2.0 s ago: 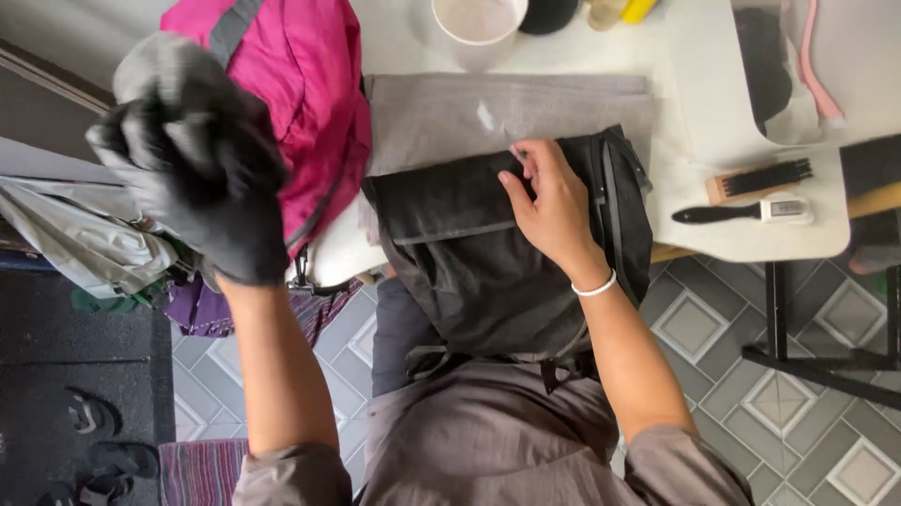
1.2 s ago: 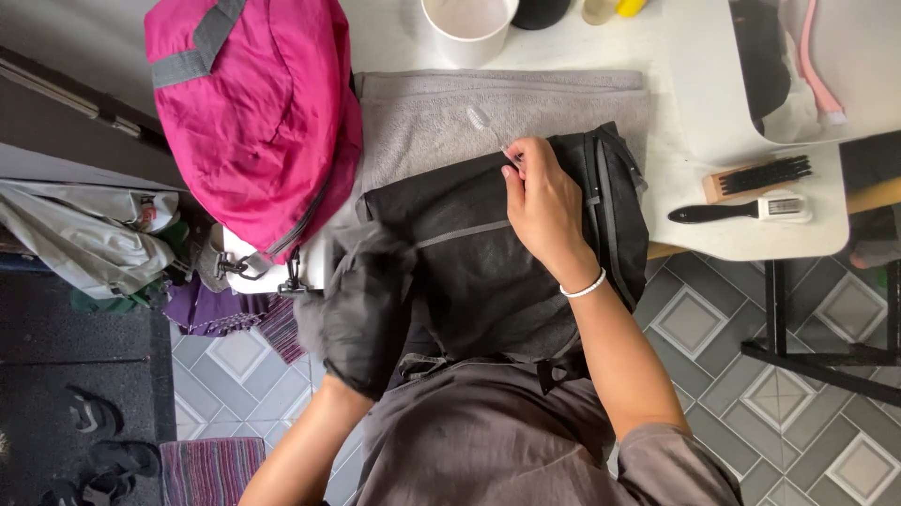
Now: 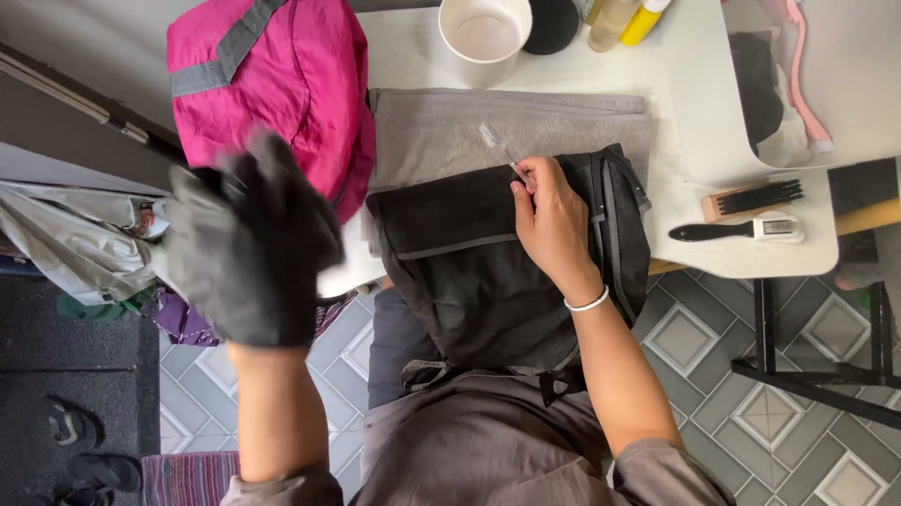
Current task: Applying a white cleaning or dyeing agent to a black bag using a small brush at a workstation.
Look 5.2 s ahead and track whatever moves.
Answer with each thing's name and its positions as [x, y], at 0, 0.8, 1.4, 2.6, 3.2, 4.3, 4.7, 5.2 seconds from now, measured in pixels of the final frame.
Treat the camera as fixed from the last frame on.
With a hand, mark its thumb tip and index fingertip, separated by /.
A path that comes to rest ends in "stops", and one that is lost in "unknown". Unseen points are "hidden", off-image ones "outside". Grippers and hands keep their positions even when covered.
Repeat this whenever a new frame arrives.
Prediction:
small clear toothbrush: [511, 162] [514, 24] [509, 17] [514, 193] [519, 196] [496, 221] [525, 205] [522, 234]
left hand: [355, 216]/[298, 180] [418, 245]/[395, 206] [408, 220]/[373, 197] [403, 206]/[375, 179] [404, 207]/[379, 188] [440, 246]/[408, 208] stops
right hand: [516, 183]/[519, 174] [535, 31]/[536, 51] [530, 14]/[521, 33] [533, 196]/[523, 198] [540, 201]/[532, 207] [512, 239]/[503, 236] [537, 219]/[531, 220] [533, 251]/[525, 253]

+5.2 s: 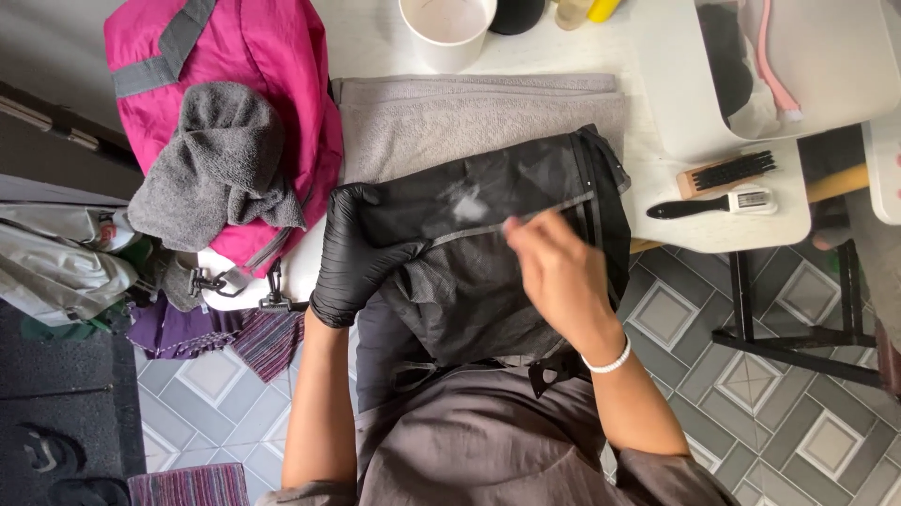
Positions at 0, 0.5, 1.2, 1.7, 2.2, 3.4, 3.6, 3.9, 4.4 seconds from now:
small clear toothbrush: [501, 222] [504, 243] [533, 232] [524, 206] [490, 14] [493, 204] [502, 193] [468, 201] [452, 204]
right hand: [513, 239]/[506, 242] [518, 260]/[516, 268] [553, 246]/[545, 257] [539, 220]/[532, 221] [511, 27]/[505, 14] [506, 229]/[497, 212] [514, 217]/[501, 205] [477, 225]/[469, 209] [464, 227]/[454, 215]

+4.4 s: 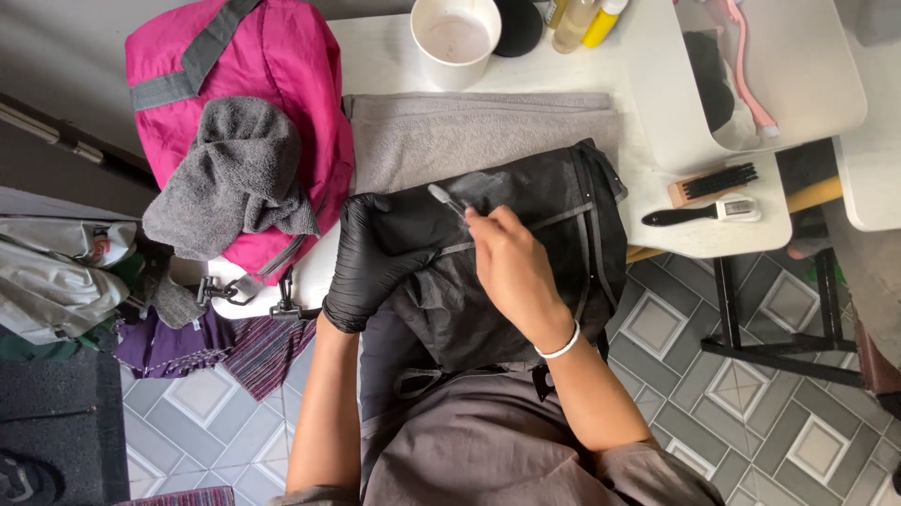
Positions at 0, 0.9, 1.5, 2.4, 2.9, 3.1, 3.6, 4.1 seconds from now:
small clear toothbrush: [462, 212] [517, 219] [534, 223] [511, 40] [492, 40] [495, 131] [457, 212] [423, 221]
left hand: [432, 255]/[387, 207] [433, 258]/[390, 208] [435, 254]/[388, 207] [416, 235]/[384, 203] [407, 228]/[365, 190] [376, 214]/[361, 189] [383, 222]/[369, 196] [370, 220]/[362, 195]
right hand: [473, 233]/[463, 222] [526, 244]/[516, 231] [545, 246]/[535, 235] [536, 57]/[522, 52] [516, 45]/[501, 56] [524, 149]/[508, 141] [467, 232]/[462, 229] [436, 243]/[435, 246]

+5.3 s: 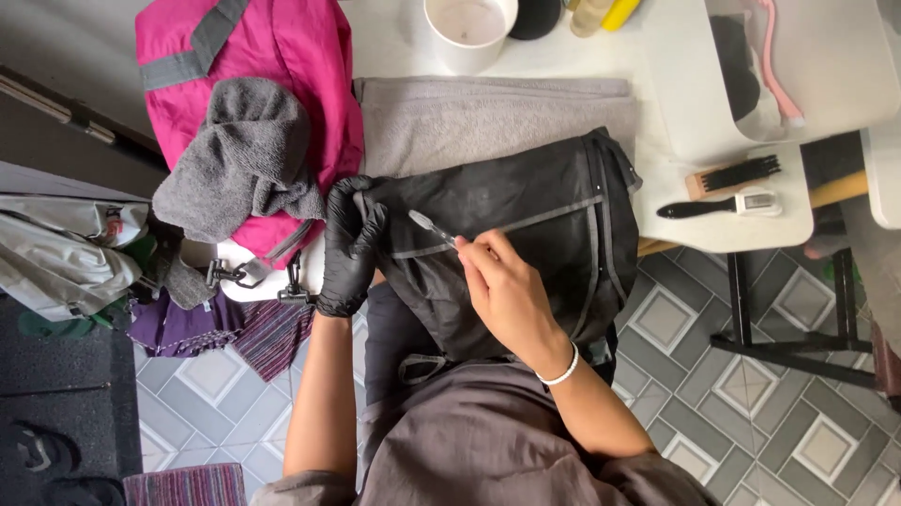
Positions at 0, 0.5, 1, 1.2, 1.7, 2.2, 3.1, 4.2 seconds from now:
small clear toothbrush: [448, 238] [458, 243] [487, 236] [483, 235] [494, 231] [520, 178] [505, 12] [583, 222]
left hand: [374, 204]/[363, 186] [372, 204]/[360, 189] [379, 206]/[363, 188] [382, 202]/[364, 184] [387, 209]/[371, 186] [389, 211]/[368, 182] [416, 239]/[390, 182] [419, 235]/[383, 186]
right hand: [463, 256]/[458, 258] [469, 263]/[466, 263] [499, 256]/[496, 261] [495, 256]/[492, 264] [505, 251]/[502, 257] [531, 198]/[525, 185] [527, 11]/[516, 28] [594, 247]/[584, 251]

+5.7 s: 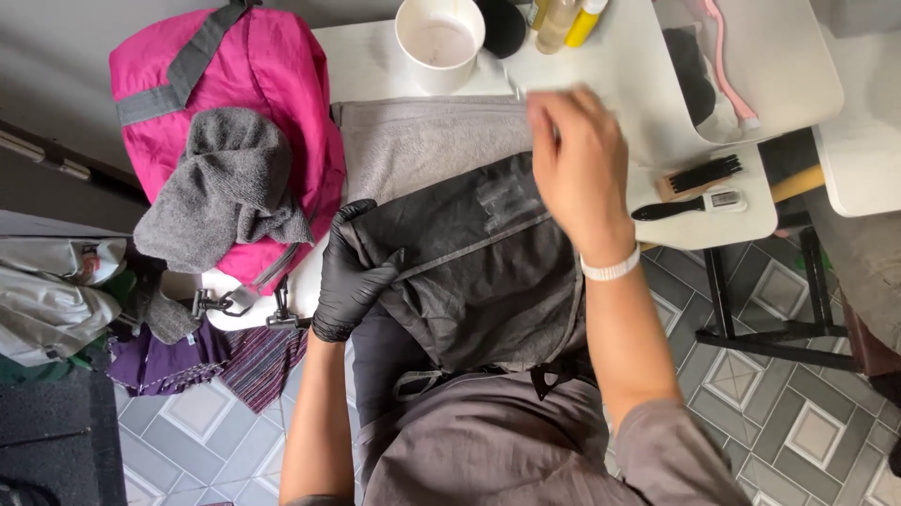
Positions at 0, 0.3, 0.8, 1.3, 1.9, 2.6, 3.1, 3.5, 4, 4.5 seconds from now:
small clear toothbrush: [518, 91] [459, 42] [464, 42] [535, 161] [534, 192] [526, 184] [519, 189] [488, 202] [490, 207] [524, 220]
right hand: [540, 108]/[530, 122] [500, 45]/[484, 57] [501, 49]/[481, 59] [548, 169]/[532, 165] [543, 211]/[537, 210] [535, 202]/[529, 207] [529, 208]/[520, 213] [496, 220]/[496, 226] [500, 225]/[496, 231] [537, 238]/[530, 248]

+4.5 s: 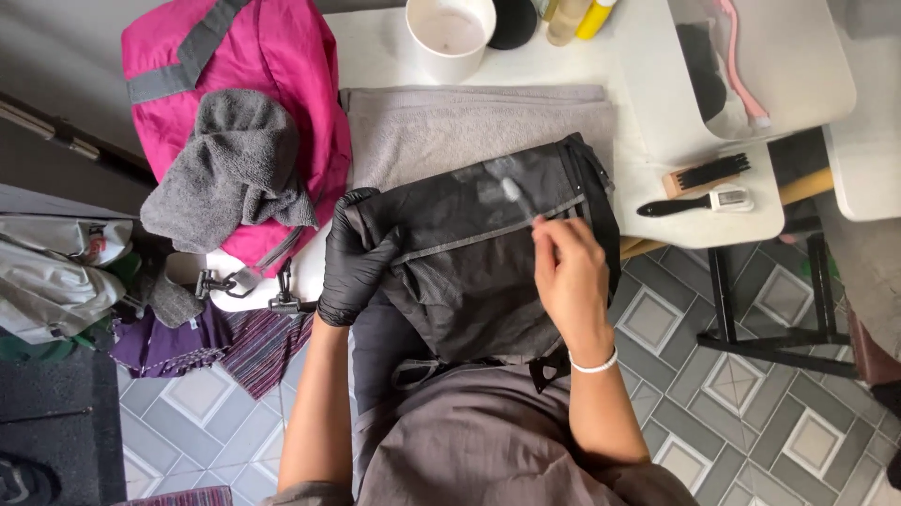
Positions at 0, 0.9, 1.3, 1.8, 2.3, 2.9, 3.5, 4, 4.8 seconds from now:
small clear toothbrush: [529, 211] [521, 250] [549, 257] [544, 263] [528, 247] [532, 193] [466, 18] [474, 15] [538, 192]
black bag with grey trim: [486, 252] [485, 270] [487, 269] [482, 267] [489, 267] [482, 263] [480, 260] [486, 262] [485, 253]
right hand: [542, 229]/[534, 239] [531, 268]/[527, 270] [558, 278]/[553, 276] [555, 281]/[548, 284] [539, 261]/[538, 276] [545, 208]/[540, 208] [489, 11]/[482, 30] [501, 15]/[493, 35] [546, 211]/[542, 209]

